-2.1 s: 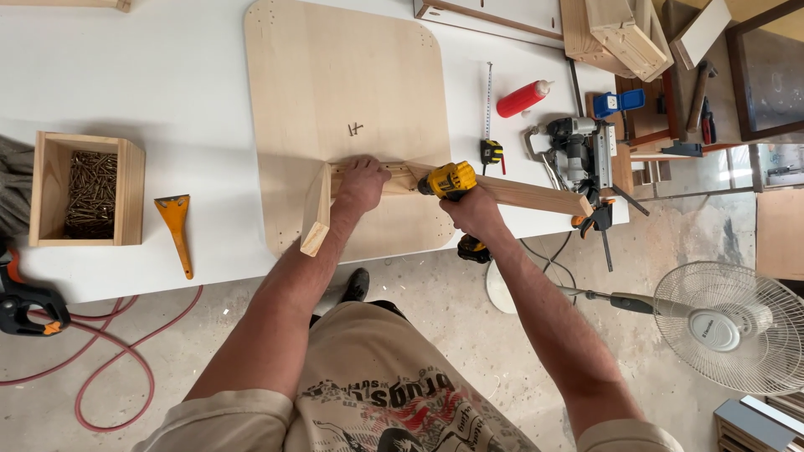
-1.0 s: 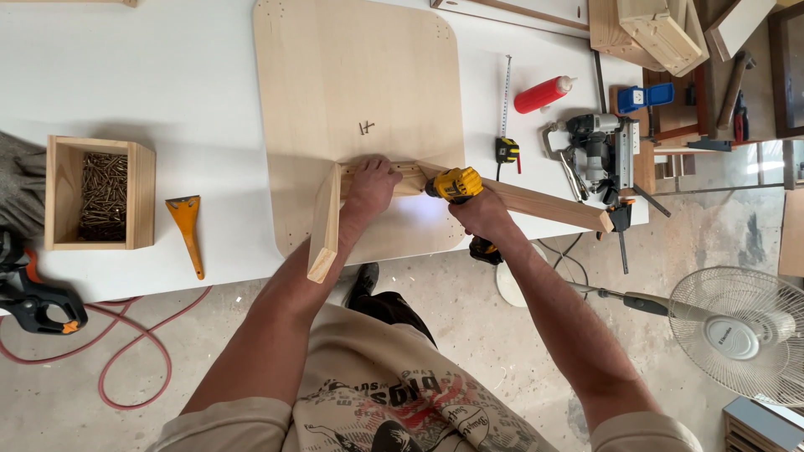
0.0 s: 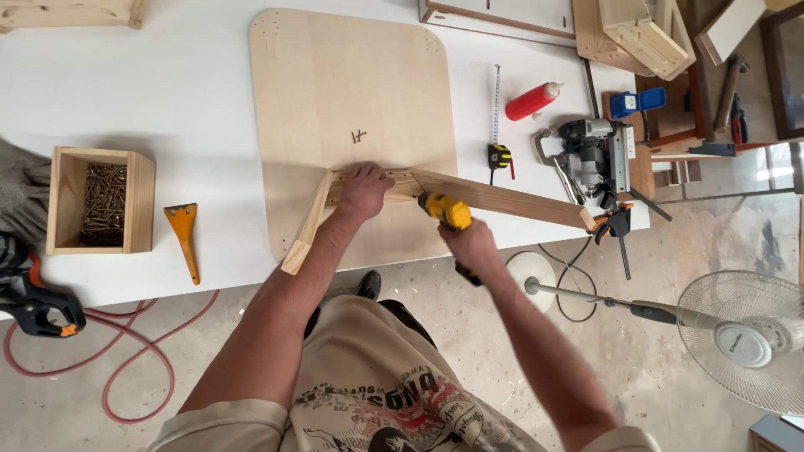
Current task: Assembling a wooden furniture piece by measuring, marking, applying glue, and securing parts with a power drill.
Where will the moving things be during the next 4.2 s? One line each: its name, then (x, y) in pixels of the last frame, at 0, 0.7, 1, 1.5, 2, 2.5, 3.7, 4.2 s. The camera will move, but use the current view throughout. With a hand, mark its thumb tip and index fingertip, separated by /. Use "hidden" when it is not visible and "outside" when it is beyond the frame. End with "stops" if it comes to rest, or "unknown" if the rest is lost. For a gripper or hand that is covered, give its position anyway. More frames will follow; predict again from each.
yellow and black cordless drill: (448, 211) (476, 291) (486, 268) (481, 269) (483, 277) (491, 279) (490, 267) (465, 260)
small brass wood screw: (362, 133) (362, 133) (362, 133) (362, 133) (362, 133) (362, 133) (356, 132) (393, 214)
left hand: (382, 187)/(393, 188) (422, 196)/(418, 193) (416, 204)/(418, 200) (414, 230)/(410, 231) (417, 239)/(414, 239) (419, 240)/(412, 242) (345, 139)/(344, 145) (392, 207)/(392, 198)
right hand: (440, 233)/(455, 233) (458, 298)/(463, 302) (468, 276)/(471, 282) (465, 276)/(468, 274) (469, 289)/(469, 274) (482, 289)/(481, 269) (480, 275)/(479, 260) (449, 267)/(454, 259)

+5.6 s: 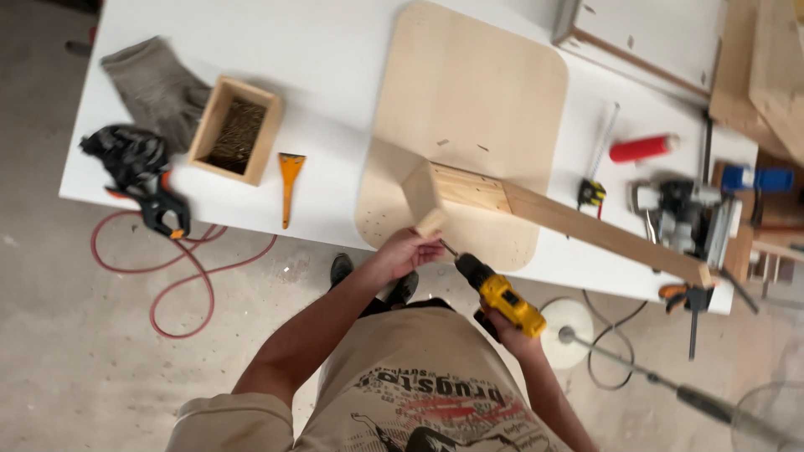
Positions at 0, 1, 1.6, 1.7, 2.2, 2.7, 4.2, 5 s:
yellow and black cordless drill: (505, 299) (478, 191) (470, 187) (469, 186) (493, 192) (490, 186) (464, 177) (462, 180)
small brass wood screw: (442, 242) hidden hidden hidden (435, 193) (438, 189) hidden hidden
left hand: (442, 236)/(440, 236) (421, 187)/(409, 182) (410, 190)/(407, 182) (410, 190)/(407, 183) (433, 210)/(429, 195) (433, 190)/(432, 186) (420, 185)/(412, 182) (416, 189)/(409, 180)
right hand: (484, 309)/(492, 298) (474, 215)/(488, 218) (467, 212)/(483, 216) (466, 211)/(483, 214) (483, 205)/(503, 223) (478, 204)/(498, 218) (460, 203)/(475, 213) (463, 203)/(474, 207)

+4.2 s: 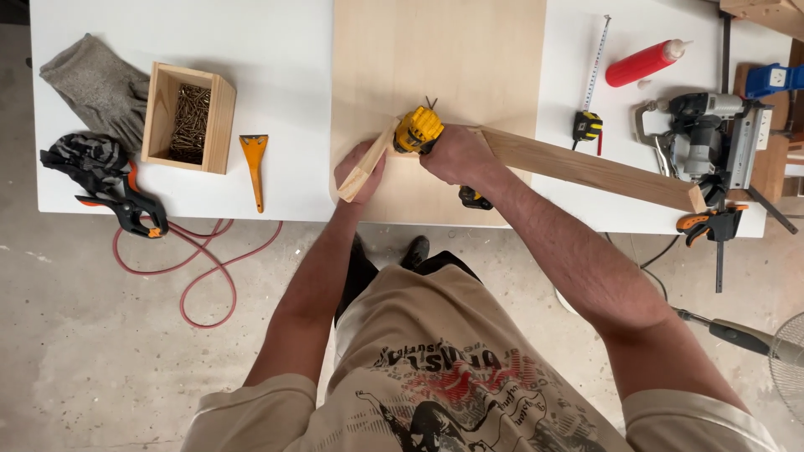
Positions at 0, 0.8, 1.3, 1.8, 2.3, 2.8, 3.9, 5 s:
yellow and black cordless drill: (420, 131) (420, 134) (417, 138) (420, 133) (473, 212) (524, 292) (550, 255) (516, 116)
small brass wood screw: (435, 103) (435, 103) (435, 103) (435, 103) (435, 103) (439, 100) (492, 175) (475, 133)
left hand: (385, 147)/(376, 145) (382, 152)/(373, 143) (381, 158)/(376, 144) (380, 156)/(375, 143) (386, 148)/(376, 144) (434, 111)/(432, 116) (485, 164)/(476, 160) (459, 143)/(477, 126)
right hand: (418, 160)/(439, 168) (423, 159)/(439, 162) (423, 157)/(436, 159) (424, 156)/(438, 159) (463, 225)/(469, 215) (497, 291)/(512, 282) (530, 256)/(533, 253) (508, 147)/(517, 149)

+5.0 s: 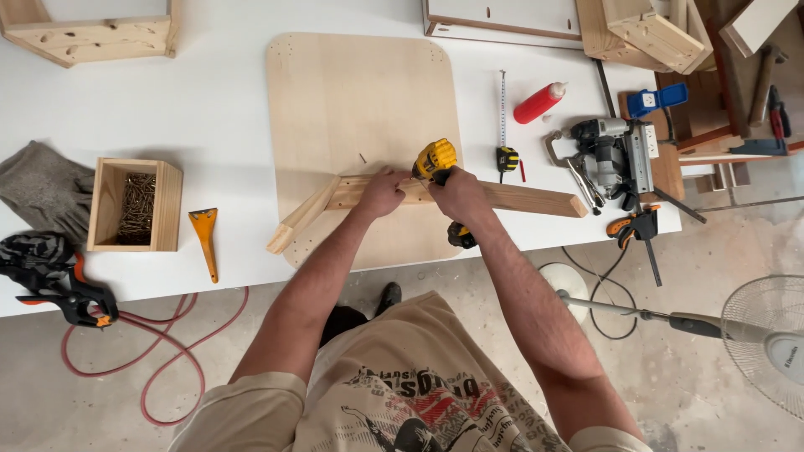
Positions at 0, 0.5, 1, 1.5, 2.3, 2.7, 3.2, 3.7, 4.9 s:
yellow and black cordless drill: (435, 161) (434, 154) (434, 158) (434, 156) (445, 204) (459, 282) (469, 269) (459, 249) (358, 156)
small brass wood screw: (362, 158) (362, 158) (362, 158) (362, 158) (362, 158) (348, 145) (383, 167) (388, 209) (337, 194)
left hand: (399, 190)/(412, 173) (404, 194)/(411, 175) (407, 206)/(399, 174) (407, 203)/(400, 171) (408, 204)/(401, 172) (363, 158)/(356, 151) (389, 167)/(386, 163) (380, 201)/(373, 202) (353, 207)/(351, 213)
right hand: (433, 187)/(443, 188) (428, 180)/(439, 188) (432, 185)/(437, 198) (431, 183)/(437, 191) (431, 218)/(443, 225) (442, 298)/(451, 287) (452, 278)/(460, 266) (433, 263)/(439, 264) (364, 183)/(385, 188)

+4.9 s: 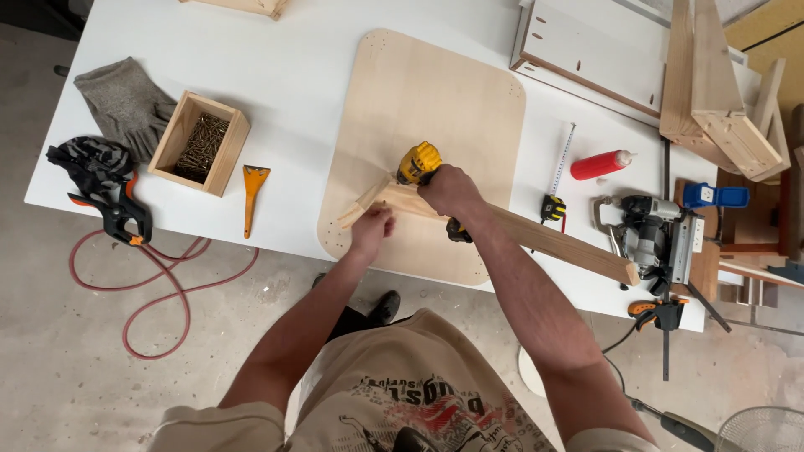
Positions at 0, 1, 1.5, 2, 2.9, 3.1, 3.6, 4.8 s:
yellow and black cordless drill: (420, 163) (423, 166) (424, 166) (438, 238) (603, 290) (605, 284) (603, 283) (586, 270)
left hand: (392, 209)/(389, 213) (367, 185)/(369, 176) (365, 185)/(369, 176) (375, 190)/(367, 178) (456, 253)/(445, 206) (463, 289)/(453, 285) (452, 236)/(439, 203) unknown
right hand: (417, 190)/(434, 201) (427, 186)/(438, 191) (426, 183)/(441, 188) (426, 249)/(439, 250) (578, 285)/(591, 280) (583, 278)/(597, 272) (567, 297)/(587, 292) outside

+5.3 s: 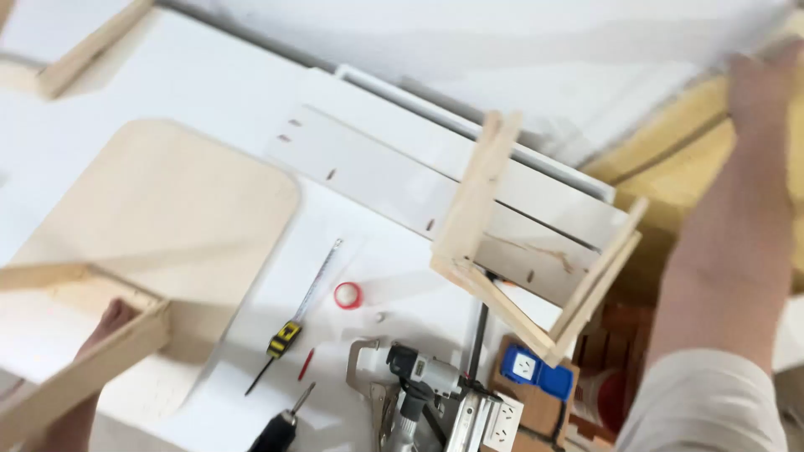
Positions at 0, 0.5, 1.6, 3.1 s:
left hand: (117, 303)/(107, 305) (151, 325)/(136, 304) (89, 361)/(106, 315) outside
right hand: (722, 49)/(779, 40) (529, 148)/(528, 149) (74, 450)/(95, 434) (71, 411)/(115, 399)

